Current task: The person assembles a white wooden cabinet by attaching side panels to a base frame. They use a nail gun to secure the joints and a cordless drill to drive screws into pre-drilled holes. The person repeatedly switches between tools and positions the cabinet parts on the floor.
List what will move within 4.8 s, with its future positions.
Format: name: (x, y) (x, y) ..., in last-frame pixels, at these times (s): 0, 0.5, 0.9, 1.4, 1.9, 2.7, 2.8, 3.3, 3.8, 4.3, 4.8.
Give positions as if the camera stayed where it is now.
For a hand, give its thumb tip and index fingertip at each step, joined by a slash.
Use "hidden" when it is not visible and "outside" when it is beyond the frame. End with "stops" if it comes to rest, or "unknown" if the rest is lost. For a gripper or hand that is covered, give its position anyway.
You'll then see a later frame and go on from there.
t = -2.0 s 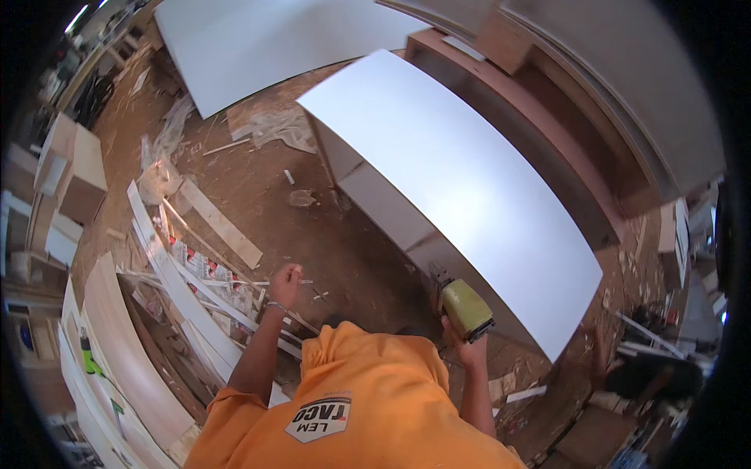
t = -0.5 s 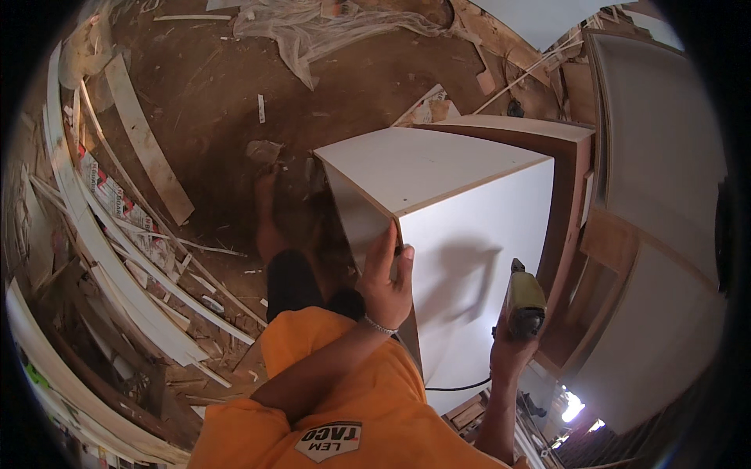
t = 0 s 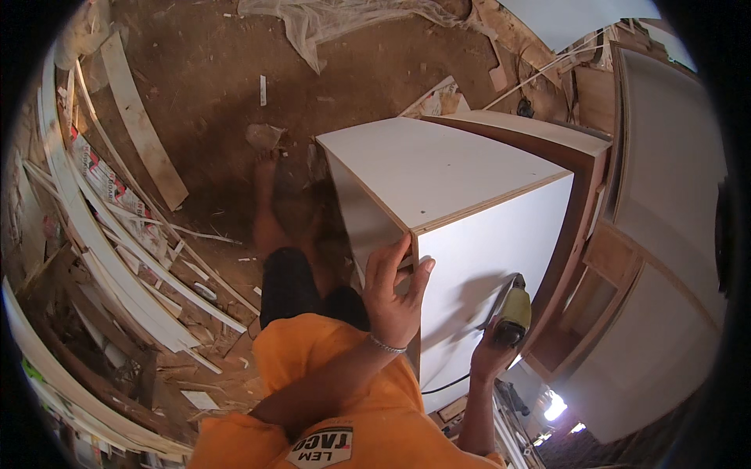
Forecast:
olive green pneumatic nail gun: (513, 312) (526, 314) (534, 312) (531, 318) (521, 325) (509, 328) (511, 326) (505, 334) (499, 340) (496, 344) (472, 339)
left hand: (429, 265)/(410, 236) (433, 261)/(411, 225) (425, 269)/(428, 230) (405, 247)/(430, 230) (405, 250)/(434, 238) (401, 257)/(428, 245) (396, 249)/(425, 236) (246, 197)/(238, 155) (227, 233)/(222, 202) (223, 241)/(221, 210) (238, 225)/(241, 193)
right hand: (496, 321)/(501, 322) (497, 327)/(516, 319) (500, 326)/(501, 333) (491, 336)/(497, 336) (475, 345)/(481, 343) (458, 352)/(470, 339) (459, 352)/(468, 344) (456, 356)/(460, 356) (451, 358)/(454, 359) (442, 365)/(450, 362) (434, 365)/(440, 358)

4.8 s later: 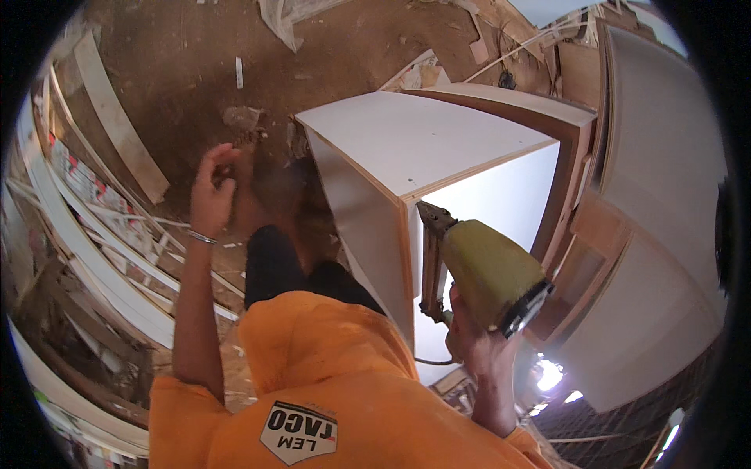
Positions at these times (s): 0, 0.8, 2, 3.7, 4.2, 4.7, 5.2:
olive green pneumatic nail gun: (483, 270) (410, 382) (456, 290) stops
left hand: (228, 182)/(230, 147) (444, 161)/(452, 139) (414, 375)/(418, 371) (237, 456)/(235, 453) (224, 433)/(225, 430) (164, 460)/(164, 459) (115, 458)/(114, 455)
right hand: (453, 295)/(458, 287) (395, 394)/(400, 386) (358, 377)/(361, 371) (210, 445)/(208, 442) (185, 466)/(182, 464) (148, 463)/(144, 461) (112, 450)/(105, 449)

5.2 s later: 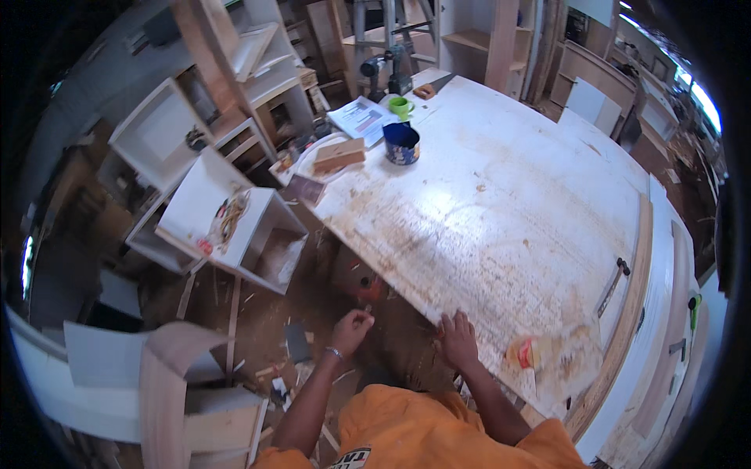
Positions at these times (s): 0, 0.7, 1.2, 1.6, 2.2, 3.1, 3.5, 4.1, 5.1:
blue can of screws: (401, 144) (411, 168) (439, 414) outside hidden hidden hidden hidden hidden
left hand: (374, 320)/(370, 316) (392, 197)/(390, 193) (395, 375)/(403, 372) outside outside unknown
right hand: (438, 345)/(449, 319) (435, 300)/(454, 295) (413, 391)/(421, 390) outside outside unknown

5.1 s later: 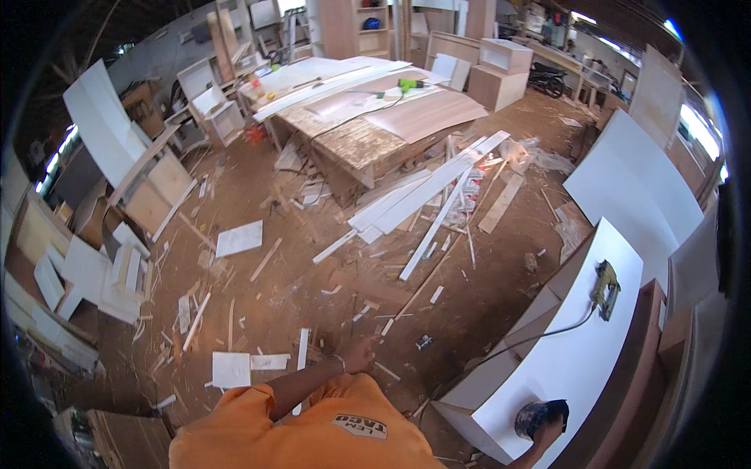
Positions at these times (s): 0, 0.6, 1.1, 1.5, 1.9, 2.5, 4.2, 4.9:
blue can of screws: (541, 420) (592, 363) stops
teal cordless drill: hidden hidden hidden hidden hidden (234, 57) (267, 43) (226, 93)
left hand: (374, 358)/(376, 340) (302, 294)/(307, 295) (249, 217)/(258, 216) (189, 193)/(191, 194) (188, 148)/(191, 149) (206, 116)/(209, 118) (251, 89)/(251, 89) (257, 86)/(258, 87)
right hand: (550, 415)/(555, 409) (421, 297)/(427, 289) (246, 207)/(246, 206) (183, 185)/(183, 188) (185, 144)/(184, 146) (210, 107)/(210, 108) (275, 52)/(278, 52) (223, 104)/(227, 103)

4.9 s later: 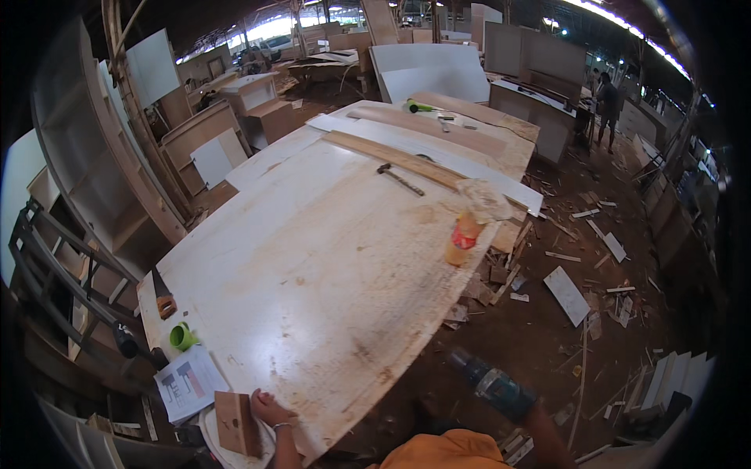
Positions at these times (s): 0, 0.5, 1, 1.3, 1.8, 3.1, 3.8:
teal cordless drill: (495, 387) (627, 306) (639, 239) (646, 200) (639, 163) (595, 122) (587, 121)
small dark screw: hidden hidden hidden (618, 212) (614, 180) (583, 125) (576, 124)
left hand: (262, 394)/(264, 392) (532, 336)/(535, 338) (597, 241)/(598, 244) (617, 207)/(617, 213) (613, 177)/(614, 181) (582, 124)/(583, 125) (576, 125)/(576, 124)
right hand: (490, 411)/(490, 389) (574, 372)/(572, 347) (610, 296)/(609, 287) (629, 244)/(629, 241) (631, 196)/(629, 197) (597, 125)/(596, 125) (586, 114)/(584, 114)

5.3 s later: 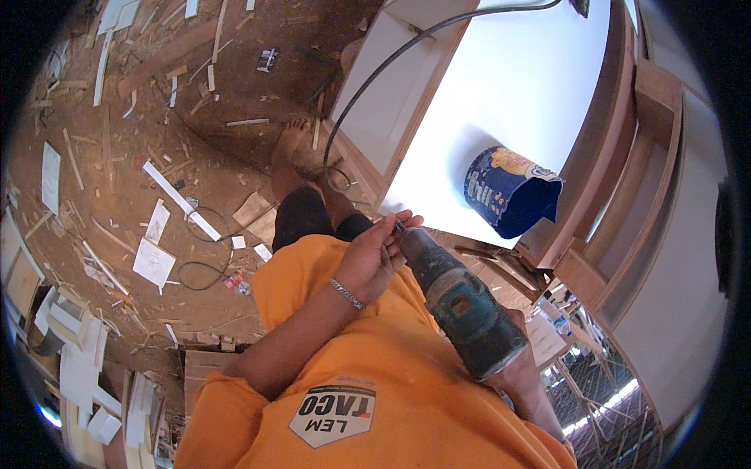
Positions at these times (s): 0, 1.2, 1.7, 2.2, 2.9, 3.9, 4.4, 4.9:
teal cordless drill: (465, 310) (467, 316) (459, 317) (440, 290) (431, 275) (433, 274) (450, 306) (435, 311)
left hand: (389, 216)/(408, 218) (392, 216)/(406, 221) (374, 226)/(390, 231) (502, 387)/(515, 365) (495, 369)/(500, 348) (479, 360)/(489, 350) (339, 189)/(349, 190) (364, 218)/(349, 200)

